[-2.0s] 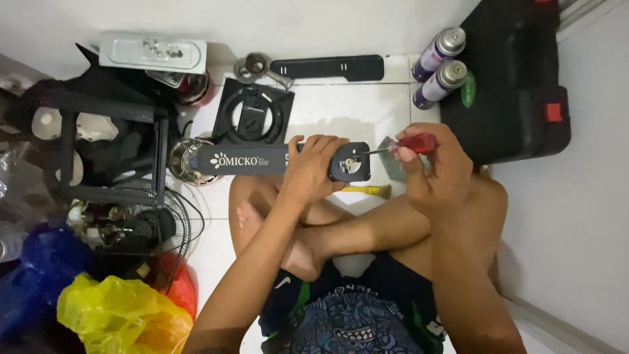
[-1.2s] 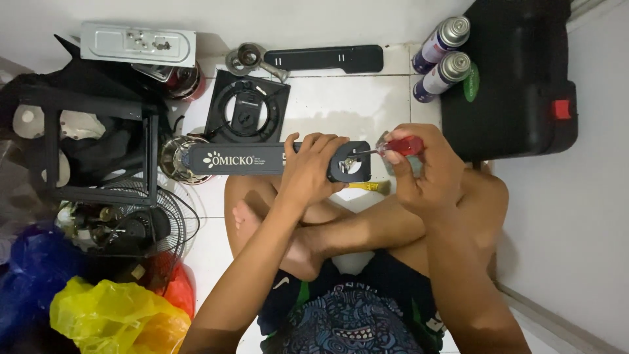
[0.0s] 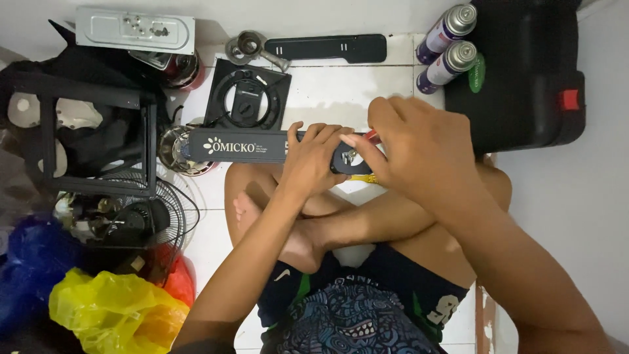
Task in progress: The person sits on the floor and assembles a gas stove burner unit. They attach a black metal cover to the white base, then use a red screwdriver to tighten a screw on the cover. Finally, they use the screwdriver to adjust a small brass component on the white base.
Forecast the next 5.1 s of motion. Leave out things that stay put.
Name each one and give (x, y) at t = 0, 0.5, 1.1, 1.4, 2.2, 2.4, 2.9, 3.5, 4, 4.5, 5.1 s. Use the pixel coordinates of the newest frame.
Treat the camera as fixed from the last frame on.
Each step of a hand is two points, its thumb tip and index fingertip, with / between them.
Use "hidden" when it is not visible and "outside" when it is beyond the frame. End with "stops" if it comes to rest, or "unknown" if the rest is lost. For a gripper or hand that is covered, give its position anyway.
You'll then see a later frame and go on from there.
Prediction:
red-handled screwdriver: (372, 137) (365, 140) (374, 142) (371, 144) (371, 135) (369, 133) (380, 128) (392, 139) (388, 139) (377, 141) (386, 138)
right hand: (351, 131)/(383, 125) (356, 134)/(369, 125) (359, 139)/(392, 130) (379, 144)/(371, 121) (395, 85)/(385, 142) (382, 88)/(368, 143) (403, 92)/(386, 130) (450, 116)/(412, 140) (376, 147)/(379, 131) (386, 137)/(395, 138) (384, 140)/(413, 138)

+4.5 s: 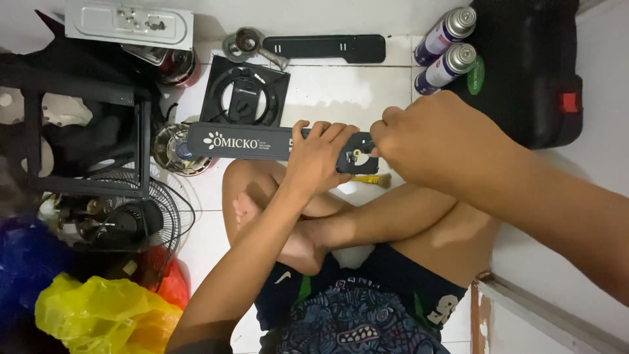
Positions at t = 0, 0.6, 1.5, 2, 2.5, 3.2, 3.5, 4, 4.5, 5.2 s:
red-handled screwdriver: (385, 141) (393, 138) (403, 136) (402, 136) (402, 136) (386, 144) (380, 142) (377, 137) (372, 138) (369, 138)
right hand: (395, 137)/(403, 138) (391, 140)/(420, 138) (401, 137)/(410, 129) (402, 137)/(411, 127) (403, 137)/(411, 126) (405, 151)/(399, 137) (382, 144)/(395, 139) (386, 131)/(385, 122) (355, 126)/(387, 114) (361, 138)/(381, 125)

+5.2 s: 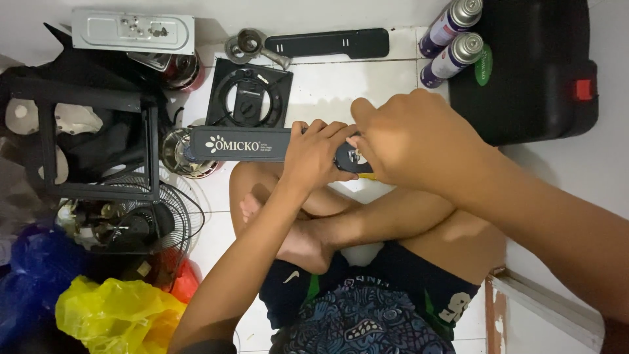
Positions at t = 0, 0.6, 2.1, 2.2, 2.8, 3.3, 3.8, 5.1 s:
red-handled screwdriver: (366, 137) (358, 140) (382, 132) (387, 130) (366, 135) (383, 128) (384, 132) (422, 141)
left hand: (353, 178)/(356, 128) (352, 178)/(350, 134) (353, 176)/(354, 131) (354, 175)/(355, 129) (350, 175)/(349, 139) (349, 177)/(350, 133) (348, 175)/(351, 131) (338, 174)/(349, 119)
right hand: (357, 138)/(378, 124) (352, 150)/(344, 140) (376, 91)/(353, 107) (389, 89)/(363, 101) (361, 115)/(328, 89) (388, 108)/(391, 89) (390, 113)/(390, 100) (433, 120)/(424, 128)

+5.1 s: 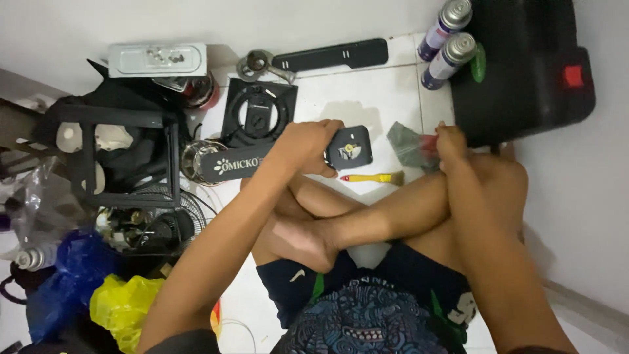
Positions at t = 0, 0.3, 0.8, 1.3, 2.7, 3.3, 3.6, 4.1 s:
stove assembly with black OMICKO panel and white base: (285, 157) (282, 159) (283, 155) (280, 154) (292, 140) (339, 147) (330, 150) (322, 154)
red-handled screwdriver: (426, 144) (412, 130) (407, 134) (404, 135) (400, 141) stops
left hand: (332, 175)/(340, 124) (331, 174)/(335, 123) (334, 148)/(336, 121) (329, 136)/(337, 124) (288, 175)/(293, 169) (297, 155)/(293, 149) (289, 152)/(281, 149) (285, 166)/(278, 161)
right hand: (435, 121)/(429, 131) (427, 131)/(420, 140) (416, 141)/(419, 149) (410, 143)/(418, 148) (349, 181)/(348, 130) (379, 141)/(384, 133) (365, 149)/(369, 147) (353, 156)/(366, 154)

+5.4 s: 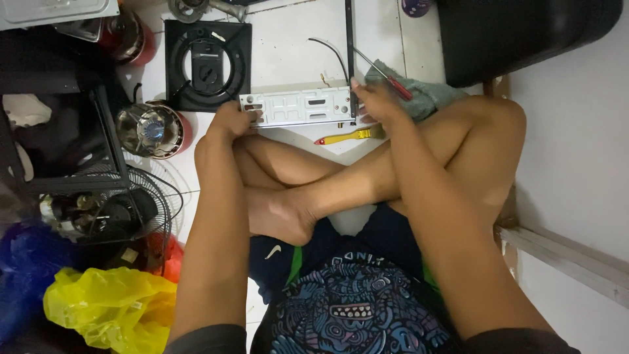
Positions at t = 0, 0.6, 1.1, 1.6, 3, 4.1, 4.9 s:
red-handled screwdriver: (389, 79) (388, 76) (397, 55) (405, 48) (400, 54) (380, 74) (398, 88)
left hand: (262, 119)/(255, 118) (212, 96)/(212, 94) (224, 79)/(228, 76) (231, 79)/(233, 82) (308, 85)/(318, 88) (312, 89)/(316, 92) (326, 100)/(328, 97)
right hand: (350, 79)/(359, 91) (394, 83)/(400, 77) (412, 80)/(413, 74) (406, 63)/(412, 65) (422, 63)/(412, 62) (389, 80)/(410, 62) (434, 71)/(437, 61)

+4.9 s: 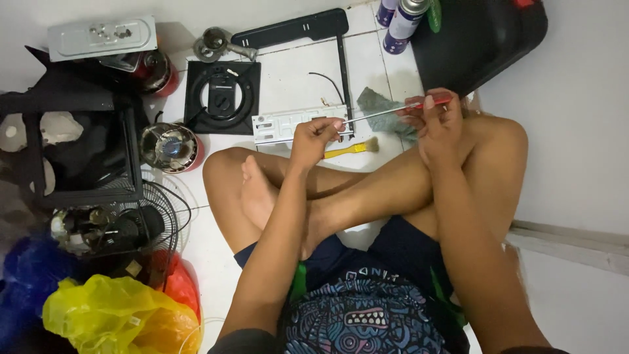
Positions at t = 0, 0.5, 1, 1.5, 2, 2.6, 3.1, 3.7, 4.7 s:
stove assembly with black OMICKO panel and white base: (307, 121) (309, 125) (311, 130) (311, 134) stops
red-handled screwdriver: (407, 106) (422, 95) (411, 115) (401, 112) stops
left hand: (339, 125)/(341, 123) (344, 137)/(344, 111) (357, 148)/(352, 102) (360, 149)/(352, 111) (355, 151)/(353, 109) (348, 148)/(358, 111) stops
right hand: (431, 99)/(433, 91) (447, 83)/(448, 77) (421, 110)/(428, 94) (407, 109)/(415, 93) (409, 109)/(415, 92) stops

